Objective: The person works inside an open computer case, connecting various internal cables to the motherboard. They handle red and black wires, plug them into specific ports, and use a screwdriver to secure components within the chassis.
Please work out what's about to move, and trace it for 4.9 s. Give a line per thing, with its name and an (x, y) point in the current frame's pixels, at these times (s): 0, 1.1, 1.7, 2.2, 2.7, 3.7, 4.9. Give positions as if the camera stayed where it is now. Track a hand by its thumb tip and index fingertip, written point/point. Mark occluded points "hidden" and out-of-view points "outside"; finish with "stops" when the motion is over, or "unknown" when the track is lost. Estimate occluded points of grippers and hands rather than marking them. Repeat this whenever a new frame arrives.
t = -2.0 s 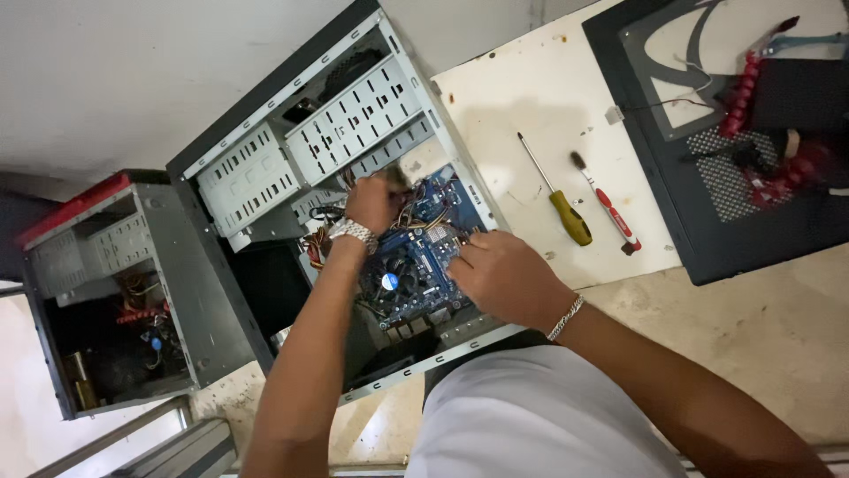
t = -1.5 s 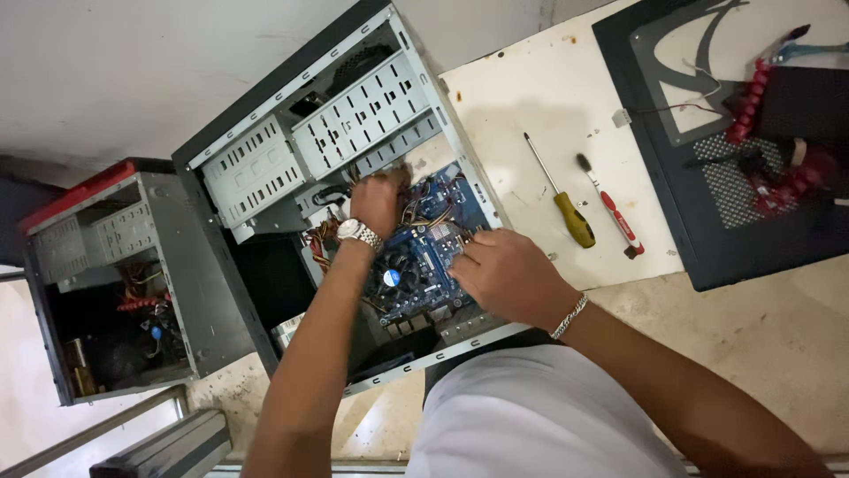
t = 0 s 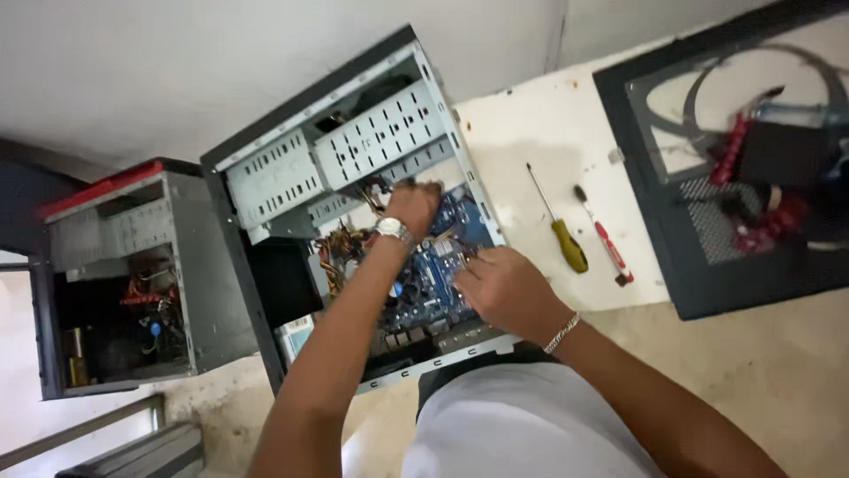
red coiled SATA cable: (769, 226) (769, 226) (769, 226) (790, 228) (534, 268) (399, 303) (317, 360)
bundle of multicolored power wires: (346, 247) (333, 244) (362, 230) (370, 225) (335, 252) stops
left hand: (433, 203)/(437, 200) (368, 173)/(366, 181) (365, 164)/(359, 155) (375, 220)/(369, 200) (490, 302)/(472, 235) (410, 324)/(412, 320) (314, 355)/(323, 318)
right hand: (457, 280)/(465, 284) (465, 282)/(461, 276) (573, 253)/(572, 240) (769, 242)/(786, 239) (570, 291)/(573, 262) (433, 342)/(426, 320) (370, 388)/(360, 366)

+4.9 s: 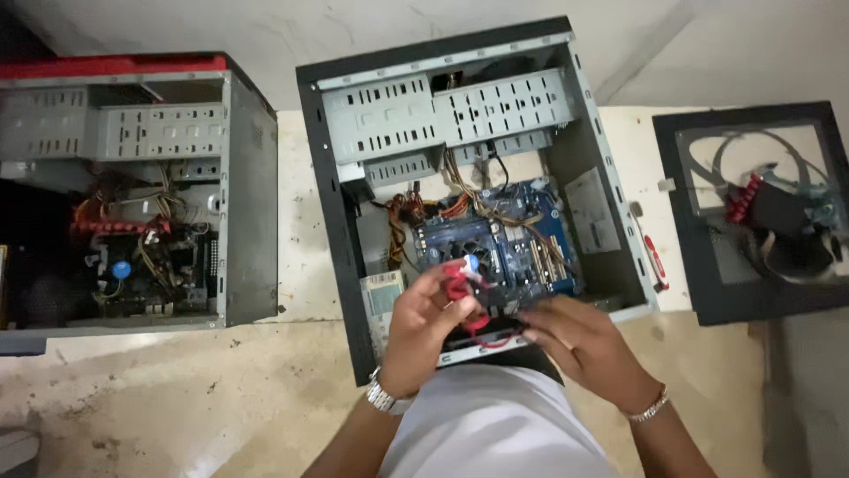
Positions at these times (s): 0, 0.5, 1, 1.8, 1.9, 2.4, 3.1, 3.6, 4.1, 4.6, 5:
red coiled SATA cable: (468, 305) (484, 307) (504, 316) (496, 263) (507, 249) (472, 202) (495, 161) stops
left hand: (471, 298)/(468, 264) (490, 311)/(495, 281) (505, 318)/(515, 290) (499, 249)/(506, 233) (514, 242)/(519, 231) (491, 202)/(489, 193) (515, 195)/(511, 193) (501, 196)/(504, 193) (506, 197)/(510, 191) (501, 200)/(505, 194) (508, 194)/(507, 193)
right hand: (526, 340)/(518, 315) (530, 331)/(529, 314) (532, 320)/(536, 313) (541, 303)/(537, 285) (545, 292)/(542, 267) (497, 230)/(494, 218) (518, 238)/(513, 231) (507, 234)/(502, 227) (506, 233)/(503, 227) (514, 231)/(510, 242) (499, 234)/(492, 234)

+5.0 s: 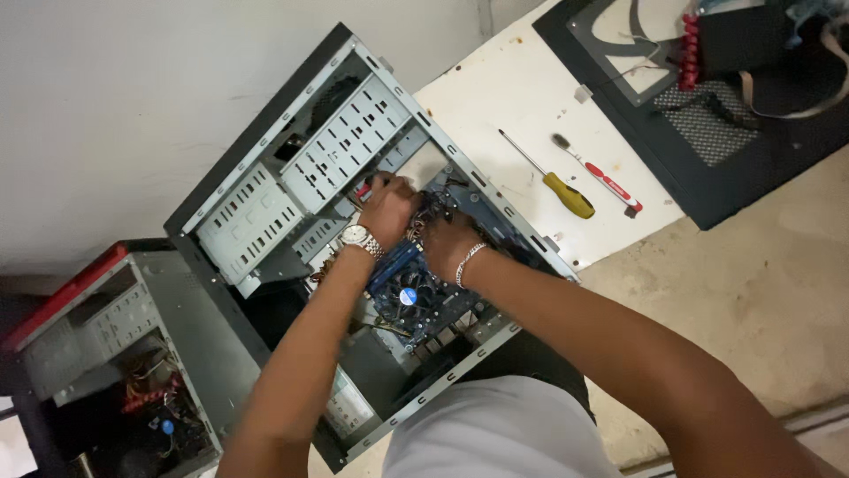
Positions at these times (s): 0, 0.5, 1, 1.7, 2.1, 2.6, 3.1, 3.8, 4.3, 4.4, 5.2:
red coiled SATA cable: (375, 194) (390, 263) (378, 249) (367, 265) (382, 269) (393, 263) (397, 211) (406, 189) (411, 194) (409, 195) (413, 188)
left hand: (418, 205)/(417, 204) (392, 222)/(393, 214) (362, 213)/(362, 212) (330, 243)/(342, 231) (367, 248)/(362, 231) (380, 239)/(381, 229) (409, 200)/(415, 193) (419, 204)/(420, 200) (418, 207)/(420, 204) stops
right hand: (431, 247)/(432, 245) (431, 257)/(437, 247) (421, 266)/(411, 241) (385, 250)/(376, 237) (380, 238)/(378, 242) (423, 239)/(439, 247) (446, 235)/(420, 223) (450, 231)/(454, 239) (456, 230)/(457, 230) (462, 233)/(464, 233) (455, 228)/(460, 232)

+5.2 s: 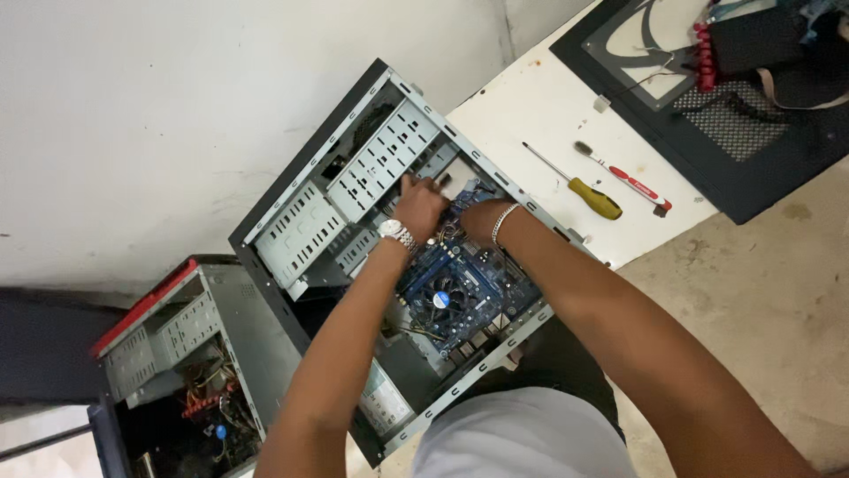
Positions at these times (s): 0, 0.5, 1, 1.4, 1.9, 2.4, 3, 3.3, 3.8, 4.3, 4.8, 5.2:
red coiled SATA cable: (439, 194) hidden hidden hidden (435, 223) (425, 226) (424, 225) (415, 218) (456, 195) (450, 197) (426, 200) (412, 195)
left hand: (445, 208)/(444, 213) (438, 204)/(437, 211) (441, 203)/(439, 208) (449, 209)/(444, 208) (395, 282)/(398, 270) (401, 293)/(408, 289) (414, 235)/(415, 225) (414, 241)/(407, 220) (392, 207)/(399, 217) (408, 194)/(408, 193) (407, 188)/(393, 182) (392, 190)/(390, 184)
right hand: (480, 230)/(485, 234) (480, 228)/(488, 234) (482, 228)/(494, 236) (472, 231)/(486, 241) (454, 222)/(452, 221) (435, 224)/(435, 218) (417, 230)/(416, 224) (421, 226)/(405, 215) (448, 176)/(456, 178) (445, 181)/(456, 181) (403, 180)/(403, 184) (418, 180)/(415, 175)

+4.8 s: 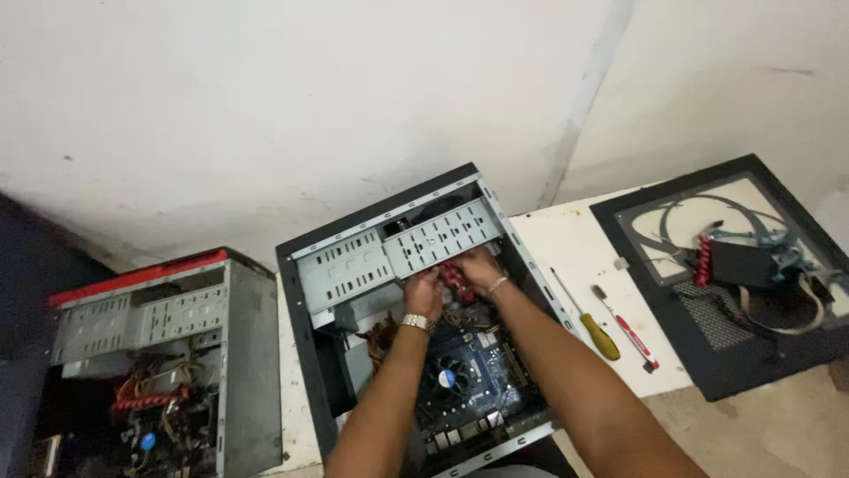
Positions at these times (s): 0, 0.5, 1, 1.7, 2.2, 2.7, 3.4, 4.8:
black coiled SATA cable: (727, 297) (727, 297) (727, 297) (748, 291) (633, 366) (636, 309) (675, 363) (536, 377)
red and white toothbrush: (624, 325) (624, 325) (624, 325) (624, 325) (624, 325) (624, 325) (624, 325) (573, 364)
left hand: (443, 262)/(432, 252) (426, 258)/(426, 252) (448, 254)/(445, 251) (494, 354)/(494, 349) (518, 391)/(511, 373) (561, 388)/(559, 368) (661, 374)/(654, 357) (524, 385)/(513, 364)
right hand: (447, 255)/(445, 258) (457, 260)/(454, 255) (671, 330)/(673, 310) (737, 306)/(751, 277) (613, 382)/(601, 358) (630, 323)/(613, 319) (654, 356)/(625, 359) (601, 366)/(571, 354)

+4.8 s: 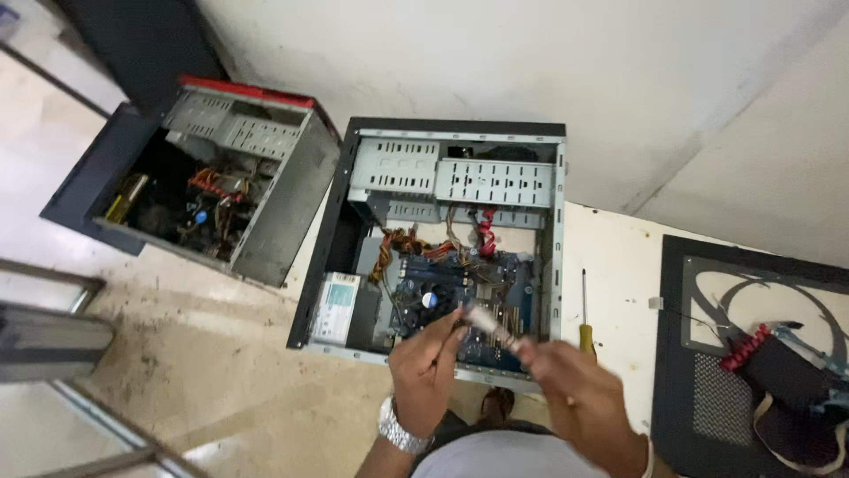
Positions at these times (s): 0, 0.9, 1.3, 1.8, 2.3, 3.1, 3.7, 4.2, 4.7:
black coiled SATA cable: (459, 319) (428, 313) (384, 273) (362, 282) (412, 280) (387, 294) (386, 277) (327, 258) (340, 261)
red and white toothbrush: (517, 345) (500, 307) (443, 279) (411, 297) (473, 289) (457, 317) (460, 289) (652, 291) (558, 284)
left hand: (460, 331)/(460, 309) (425, 303)/(453, 287) (383, 259)/(415, 248) (363, 250)/(366, 248) (400, 271)/(401, 256) (413, 285)/(443, 299) (402, 278)/(424, 276) (346, 267)/(363, 259) (358, 276)/(369, 273)
right hand: (539, 360)/(521, 336) (512, 325)/(497, 304) (463, 306)/(451, 286) (391, 298)/(408, 282) (456, 289)/(454, 288) (469, 316)/(466, 324) (463, 303)/(462, 314) (649, 316)/(646, 325) (509, 297)/(508, 284)

